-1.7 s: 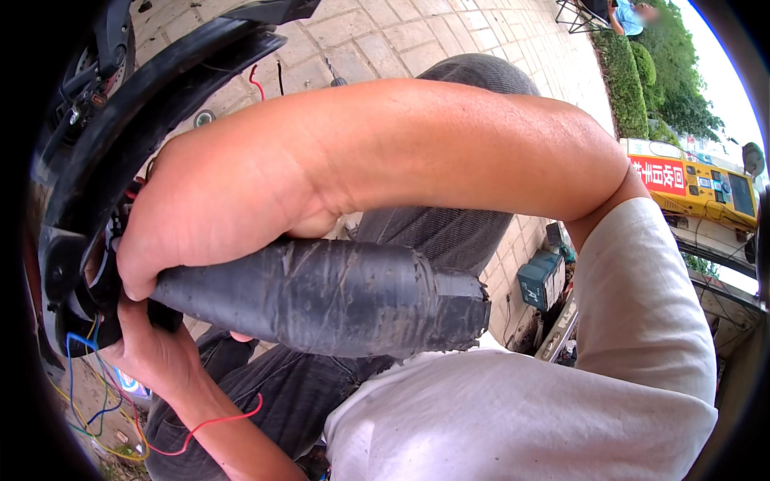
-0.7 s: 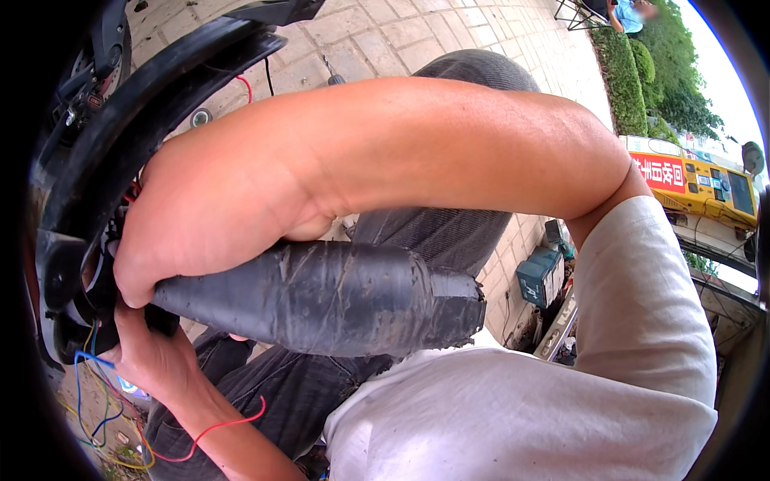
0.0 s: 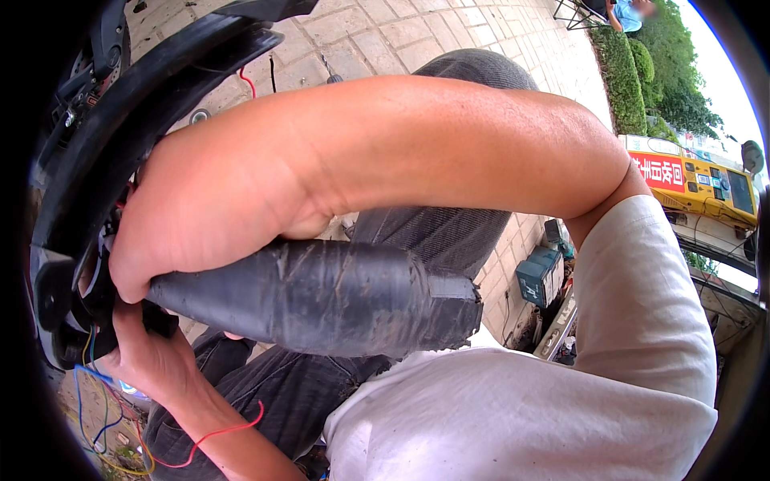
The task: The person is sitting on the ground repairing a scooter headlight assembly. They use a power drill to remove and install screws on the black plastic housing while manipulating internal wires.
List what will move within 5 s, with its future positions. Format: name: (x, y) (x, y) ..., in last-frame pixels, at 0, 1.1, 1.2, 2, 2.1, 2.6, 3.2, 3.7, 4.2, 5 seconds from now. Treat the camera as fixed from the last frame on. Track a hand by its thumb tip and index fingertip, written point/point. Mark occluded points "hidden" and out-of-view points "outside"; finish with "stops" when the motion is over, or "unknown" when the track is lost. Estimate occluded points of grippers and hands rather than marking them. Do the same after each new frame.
black scooter headlight housing with wires: (96, 168) (98, 165) (98, 165) (91, 162) (90, 164) (92, 164) (93, 162) (88, 163) (86, 160) (130, 152)
black tape-wrapped rotary grinder drill: (301, 296) (301, 297) (301, 297) (304, 294) (303, 295) (302, 296) (302, 295) (294, 292) (296, 294) (296, 226)
left hand: (111, 285)/(95, 245) (112, 288)/(96, 248) (111, 289)/(95, 249) (106, 286)/(93, 242) (104, 287)/(92, 243) (102, 288)/(92, 247) (101, 289)/(92, 249) (104, 285)/(93, 243) (110, 285)/(90, 239) (115, 259)/(113, 229)
right hand: (140, 304)/(143, 296) (157, 313)/(159, 297) (157, 313)/(160, 296) (156, 308)/(166, 291) (157, 309)/(167, 292) (163, 313)/(174, 295) (157, 315)/(165, 294) (156, 316)/(162, 295) (163, 329)/(180, 300) (182, 257)/(219, 220)

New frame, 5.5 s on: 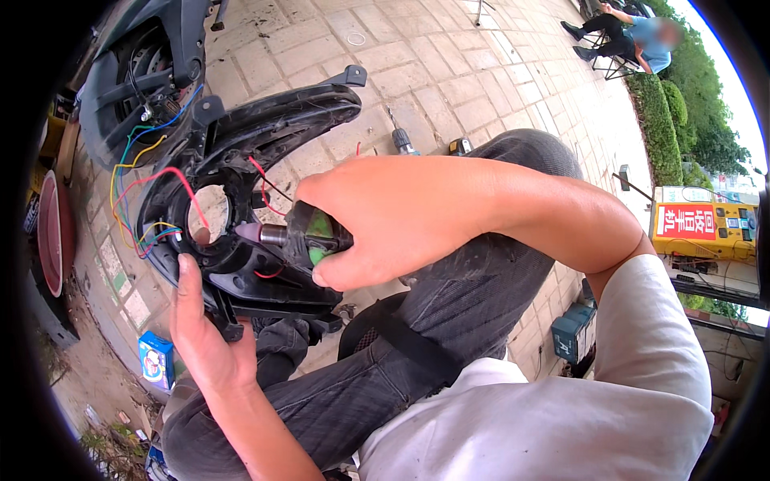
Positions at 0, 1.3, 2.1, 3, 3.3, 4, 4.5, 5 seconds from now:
black scooter headlight housing with wires: (241, 174) (211, 183) stops
black tape-wrapped rotary grinder drill: (327, 238) (364, 279) (361, 278) (360, 281) stops
left hand: (184, 255)/(204, 235) (219, 285)/(197, 245) (227, 290)/(197, 241) (216, 282)/(194, 247) (218, 284)/(194, 243) (217, 284)/(196, 240) (218, 293)/(192, 239) (220, 294)/(191, 237)
right hand: (334, 273)/(341, 232) (273, 276)/(269, 226) (274, 278)/(269, 231) (275, 278)/(262, 235) (270, 282)/(261, 242) (269, 282)/(260, 246) (270, 272)/(248, 252) (274, 281)/(254, 247)

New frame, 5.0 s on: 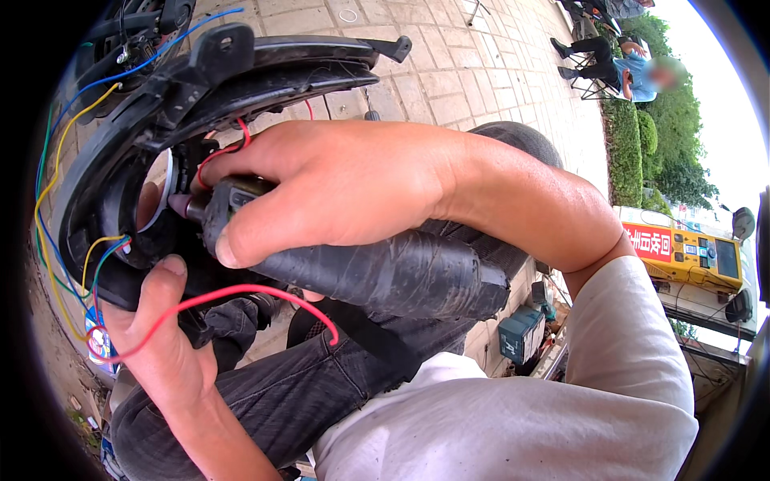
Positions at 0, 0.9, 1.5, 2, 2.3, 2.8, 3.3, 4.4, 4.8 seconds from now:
black scooter headlight housing with wires: (176, 127) (176, 127) (166, 125) (168, 127) (169, 127) (168, 129) hidden (152, 117) (156, 125)
black tape-wrapped rotary grinder drill: (337, 265) (340, 270) (346, 272) (346, 270) (345, 268) (345, 267) hidden (348, 277) (344, 275)
right hand: (241, 251)/(215, 211) (241, 270)/(216, 197) (231, 245)/(216, 224) (225, 240)/(241, 247) stops

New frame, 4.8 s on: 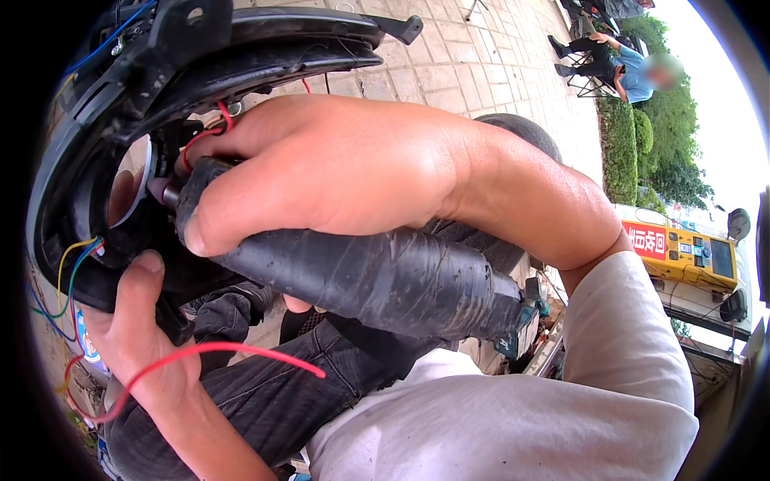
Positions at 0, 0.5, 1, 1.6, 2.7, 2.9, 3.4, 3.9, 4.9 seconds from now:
right hand: (211, 235)/(225, 234) (216, 240)/(225, 240) (208, 239)/(228, 241) (204, 237)/(227, 243) (213, 246)/(229, 250) (207, 238)/(227, 245) (206, 245)/(221, 246) (213, 245)/(217, 243) (208, 243)/(216, 249)

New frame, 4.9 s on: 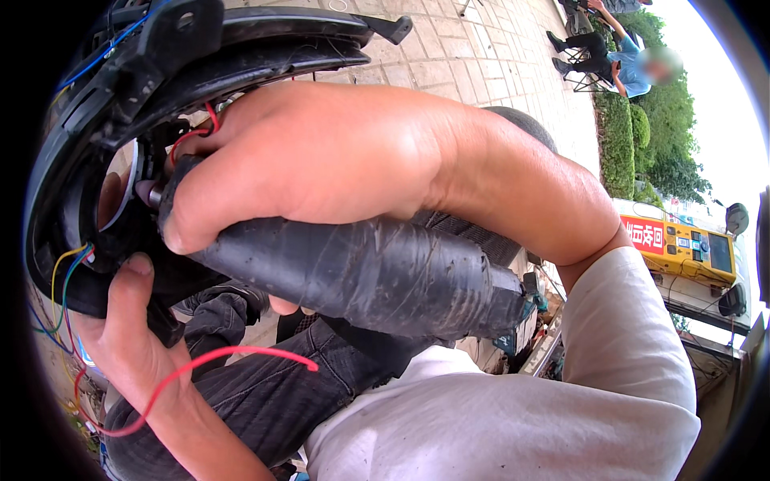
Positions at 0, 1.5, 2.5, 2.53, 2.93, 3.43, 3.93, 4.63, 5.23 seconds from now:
black scooter headlight housing with wires: (135, 118) (110, 110) (88, 119) (91, 122) (92, 129) (119, 109) (145, 101) stops
black tape-wrapped rotary grinder drill: (328, 263) (301, 250) (320, 283) (314, 287) (268, 300) (320, 274) (308, 263) stops
left hand: (134, 262)/(108, 187) (110, 254)/(117, 181) (52, 255)/(88, 188) (54, 251)/(90, 186) (68, 244)/(97, 201) (75, 237)/(108, 183) (76, 239)/(113, 180) (83, 229)/(116, 176) (82, 227)/(117, 174)
right hand: (196, 241)/(205, 247) (247, 299)/(237, 235) (353, 360)/(291, 277) (339, 360)/(287, 281) (240, 355)/(263, 309) (237, 272)/(268, 253) (197, 265)/(213, 238) (206, 270)/(230, 242) (213, 271)/(232, 242)

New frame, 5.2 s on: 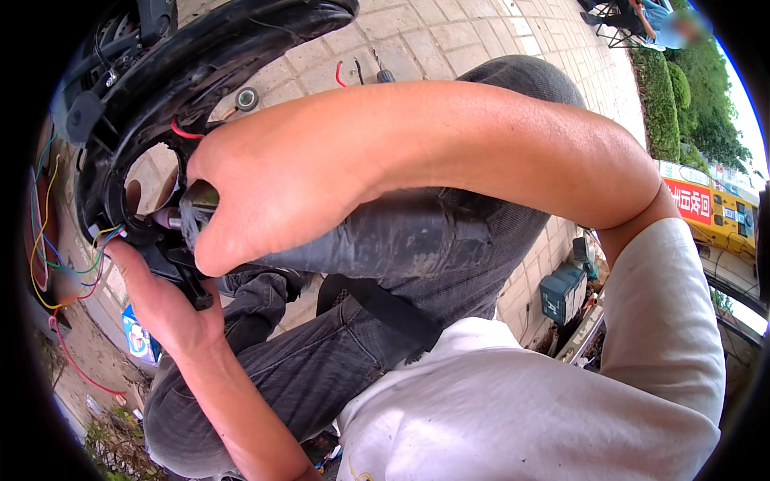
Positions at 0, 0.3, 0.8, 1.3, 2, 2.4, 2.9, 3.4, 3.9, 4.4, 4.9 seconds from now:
black scooter headlight housing with wires: (150, 118) (151, 115) (149, 114) (146, 115) (143, 115) (142, 115) (140, 115) (140, 113) (139, 112) (136, 112) (130, 113)
right hand: (223, 260)/(247, 230) (227, 263)/(250, 228) (222, 263)/(243, 232) (223, 257)/(248, 225) (227, 267)/(246, 232) (226, 269)/(244, 234) (219, 277)/(238, 241) (229, 275)/(252, 237) stops

